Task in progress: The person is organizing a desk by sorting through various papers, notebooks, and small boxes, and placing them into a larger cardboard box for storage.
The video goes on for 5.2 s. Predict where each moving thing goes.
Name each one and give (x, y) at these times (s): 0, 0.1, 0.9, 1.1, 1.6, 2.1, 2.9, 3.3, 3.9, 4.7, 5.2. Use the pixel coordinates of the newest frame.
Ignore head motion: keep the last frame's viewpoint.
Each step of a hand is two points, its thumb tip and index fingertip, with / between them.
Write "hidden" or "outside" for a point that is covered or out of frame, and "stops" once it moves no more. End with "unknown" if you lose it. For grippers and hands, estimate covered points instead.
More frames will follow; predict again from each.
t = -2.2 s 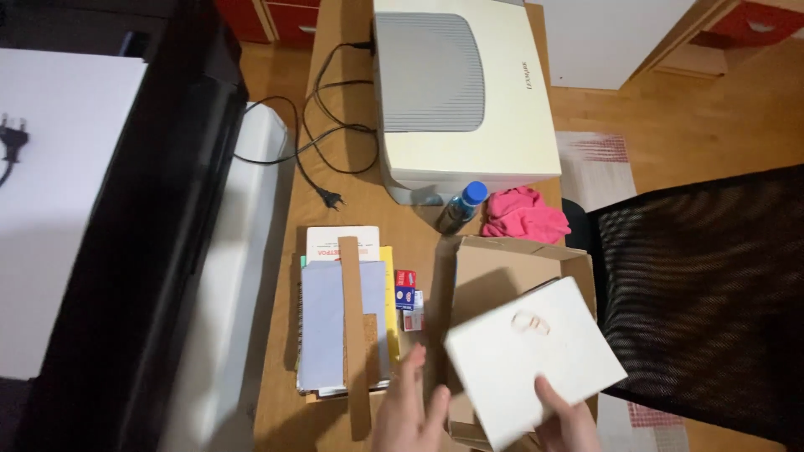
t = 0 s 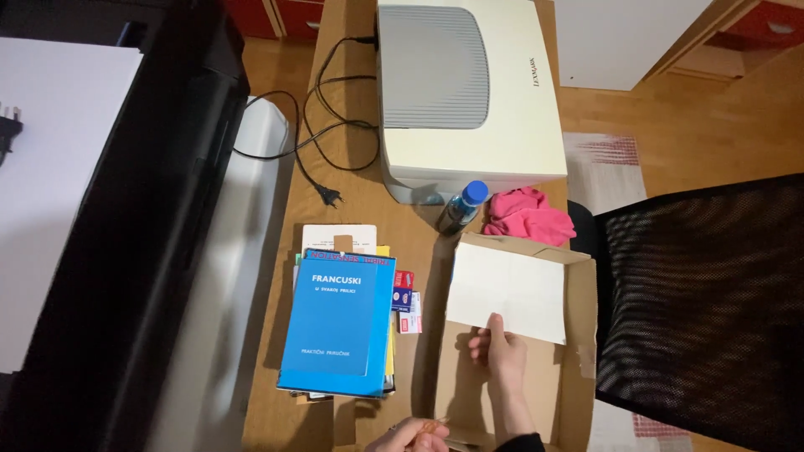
white booklet: (506, 291) (509, 290) (527, 302) (527, 302) (527, 302) (527, 302) (527, 302) (527, 302) (527, 302) (527, 302) hidden
rubber bands: (433, 424) (445, 415) (466, 381) (471, 373) (483, 353) stops
small blue Francuski book: (333, 316) (333, 316) (333, 316) (333, 316) (349, 330) (359, 352) (550, 325) (537, 290) stops
blue notebook with black design: (342, 326) (342, 326) (342, 326) (342, 326) (342, 326) (342, 326) (342, 326) (342, 326) (352, 343) (400, 371) (537, 312)
left hand: (440, 429)/(454, 434) (445, 423)/(461, 426) (372, 349)/(363, 332) (328, 326)/(304, 317) (314, 329)/(298, 325) (320, 354)/(316, 350) (442, 391)/(439, 368) (439, 419)/(451, 376) (317, 328)/(291, 312) (357, 353)/(362, 333) (480, 451)/(480, 442)
right hand: (497, 316)/(478, 339) (497, 318)/(482, 335) (492, 339)/(485, 332) (489, 365)/(481, 360) (348, 389)/(372, 341) (392, 373)/(401, 335) (532, 347)/(528, 341) (503, 304)/(490, 337) (377, 366)/(396, 326) (439, 370)/(435, 354) (527, 337)/(520, 338)

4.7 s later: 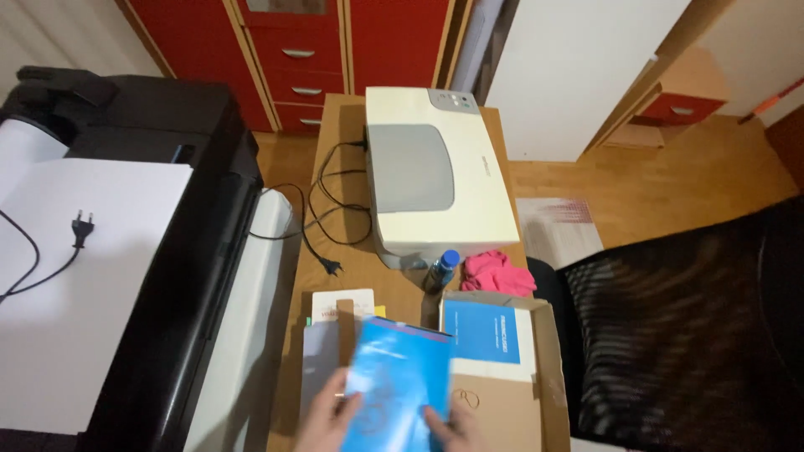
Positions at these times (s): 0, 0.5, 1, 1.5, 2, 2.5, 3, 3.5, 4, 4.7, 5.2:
blue notebook with black design: (397, 389) (504, 348) (491, 333) stops
long brown strip: (345, 336) (345, 336) (345, 336) (365, 357) (447, 366) (552, 327) (465, 368) (475, 332) stops
cork rectangle: hidden (373, 386) (373, 386) (373, 386) (373, 386) (367, 388) (375, 384) (441, 377) (515, 342) (507, 315) (515, 309)
pale blue envelope: (322, 358) (322, 358) (322, 358) (322, 358) (322, 358) (322, 358) (322, 358) (322, 358) (322, 358) (322, 358) (345, 371)
left hand: (360, 393)/(363, 376) outside (355, 407)/(355, 392) (362, 390)/(342, 385) (411, 407)/(414, 408) (385, 399)/(346, 370) (385, 394)/(347, 362) (449, 395)/(411, 353) (465, 411)/(446, 371) (361, 398)/(341, 373) (326, 394)/(302, 377)
right hand: (428, 404)/(424, 392) (500, 375)/(495, 377) (481, 367)/(478, 382) (386, 402)/(373, 392) (417, 397)/(407, 397) (533, 330)/(523, 344) (451, 359)/(465, 383) (456, 391)/(442, 398) (518, 352)/(520, 358) (507, 327)/(526, 342) (445, 392)/(439, 364)

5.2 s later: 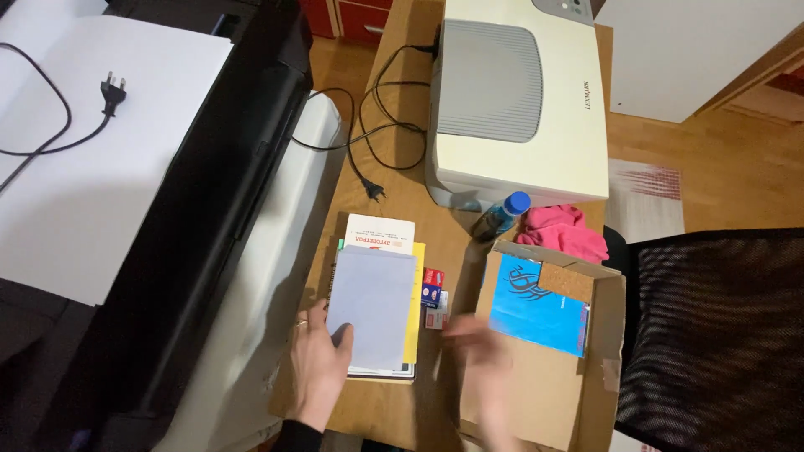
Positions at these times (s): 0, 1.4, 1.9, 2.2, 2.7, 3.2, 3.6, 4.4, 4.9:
pale blue envelope: (371, 308) (574, 327) (569, 279) (569, 279) (569, 279) (569, 279) hidden hidden hidden
pale blue envelope: hidden (459, 370) (482, 389) (512, 375) (522, 382) (542, 315) (519, 298) (525, 273) hidden
pale blue envelope: hidden hidden hidden hidden hidden (490, 392) (481, 393) (570, 362) (526, 299)
pale blue envelope: hidden hidden hidden hidden hidden hidden hidden (511, 387) (449, 385)
picture postcard: hidden hidden hidden hidden (454, 360) (406, 372) (401, 372) (427, 366) (359, 384)
left hand: (347, 326)/(325, 303) (431, 361)/(422, 368) (437, 396)/(421, 388) (463, 373)/(450, 376) (469, 372)/(456, 371) (422, 391)/(412, 388) (414, 395)/(404, 395) (438, 383)/(433, 377) (375, 398)/(368, 400)
right hand: (478, 356)/(476, 323) (593, 356)/(591, 359) (561, 329)/(571, 330) (559, 384)/(551, 368) (554, 398)/(564, 375) (571, 328)/(566, 336) (542, 307)/(554, 315) (577, 364)/(579, 375) (532, 305)/(557, 306)

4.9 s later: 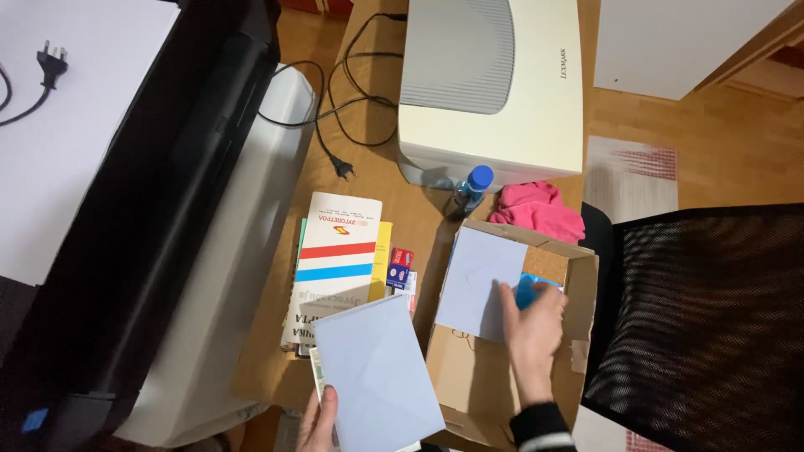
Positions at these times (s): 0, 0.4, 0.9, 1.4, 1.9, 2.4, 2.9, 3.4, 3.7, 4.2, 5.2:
pale blue envelope: (378, 375) (403, 374) (430, 376) (483, 351) (479, 285) (468, 267) (468, 267) hidden hidden hidden hidden
pale blue envelope: hidden hidden hidden (410, 375) (393, 374) (427, 369) (510, 315) (485, 284) (487, 281) (487, 281) hidden
pale blue envelope: hidden hidden hidden hidden hidden hidden (402, 370) (384, 371) (407, 372) (430, 383) (476, 271)
pale blue envelope: hidden hidden hidden hidden hidden hidden hidden hidden hidden (415, 304) (415, 370)
picture postcard: (317, 370) (344, 365) (378, 358) (370, 359) (335, 368) (373, 354) (351, 358) (335, 368) (360, 361) (371, 358) (363, 360)
left hand: (330, 386)/(328, 386) (355, 382)/(353, 379) (388, 382)/(387, 366) (382, 380)/(382, 365) (348, 384)/(346, 377) (386, 373)/(384, 362) (367, 379)/(364, 371) (350, 386)/(345, 380) (373, 384)/(373, 375) (384, 378)/(382, 368) (375, 378)/(378, 368)
right hand: (501, 289)/(528, 290) (475, 331)/(482, 304) (481, 375)/(480, 354) (526, 360)/(525, 365) (514, 291)/(525, 295) (469, 372)/(480, 342) (549, 331)/(545, 338) (517, 291)/(524, 298) (482, 359)/(479, 352) (489, 380)/(489, 369) (469, 360)/(473, 341)

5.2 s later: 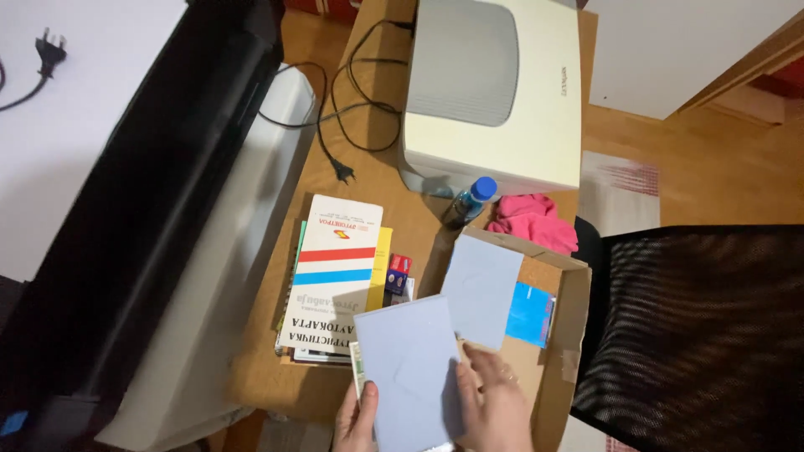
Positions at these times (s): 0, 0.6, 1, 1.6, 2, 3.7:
pale blue envelope: (410, 374) (481, 351) (484, 290) (484, 282) (484, 282) hidden
pale blue envelope: hidden (409, 370) (407, 372) (427, 366) (440, 371) (504, 283)
picture postcard: (357, 363) (374, 354) (352, 361) (374, 352) (374, 356) (350, 355)
left hand: (369, 381)/(370, 371) (387, 372)/(384, 359) (366, 380)/(363, 368) (387, 374)/(387, 360) (387, 375)/(381, 363) (363, 382)/(355, 368)
right hand: (463, 364)/(466, 346) (524, 366)/(523, 368) (512, 304)/(514, 311) (460, 371)/(477, 343) (490, 378)/(491, 379) unknown

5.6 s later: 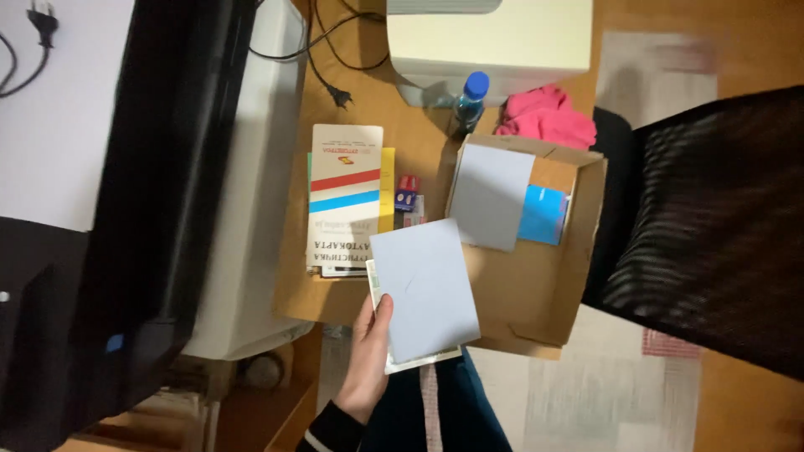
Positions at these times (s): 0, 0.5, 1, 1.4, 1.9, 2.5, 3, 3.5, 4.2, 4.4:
pale blue envelope: (425, 290) (435, 281) (451, 243) (456, 230) (447, 214) (478, 209) (511, 206) (452, 183) (438, 145) (438, 145)
pale blue envelope: hidden hidden hidden hidden hidden (430, 228) (396, 229) (387, 236) (434, 233) (515, 210)
picture postcard: (373, 279) (378, 275) (396, 248) (406, 237) (405, 221) (411, 216) (345, 224) (338, 227) (387, 224) (407, 248)
left hand: (388, 294)/(390, 280) (393, 290)/(381, 285) (408, 264)/(397, 261) (419, 255)/(415, 244) (419, 240)/(422, 223) (421, 232)/(419, 215) (362, 240)/(359, 220) (351, 242)/(347, 230) (394, 237)/(402, 228) (382, 238)/(388, 224)

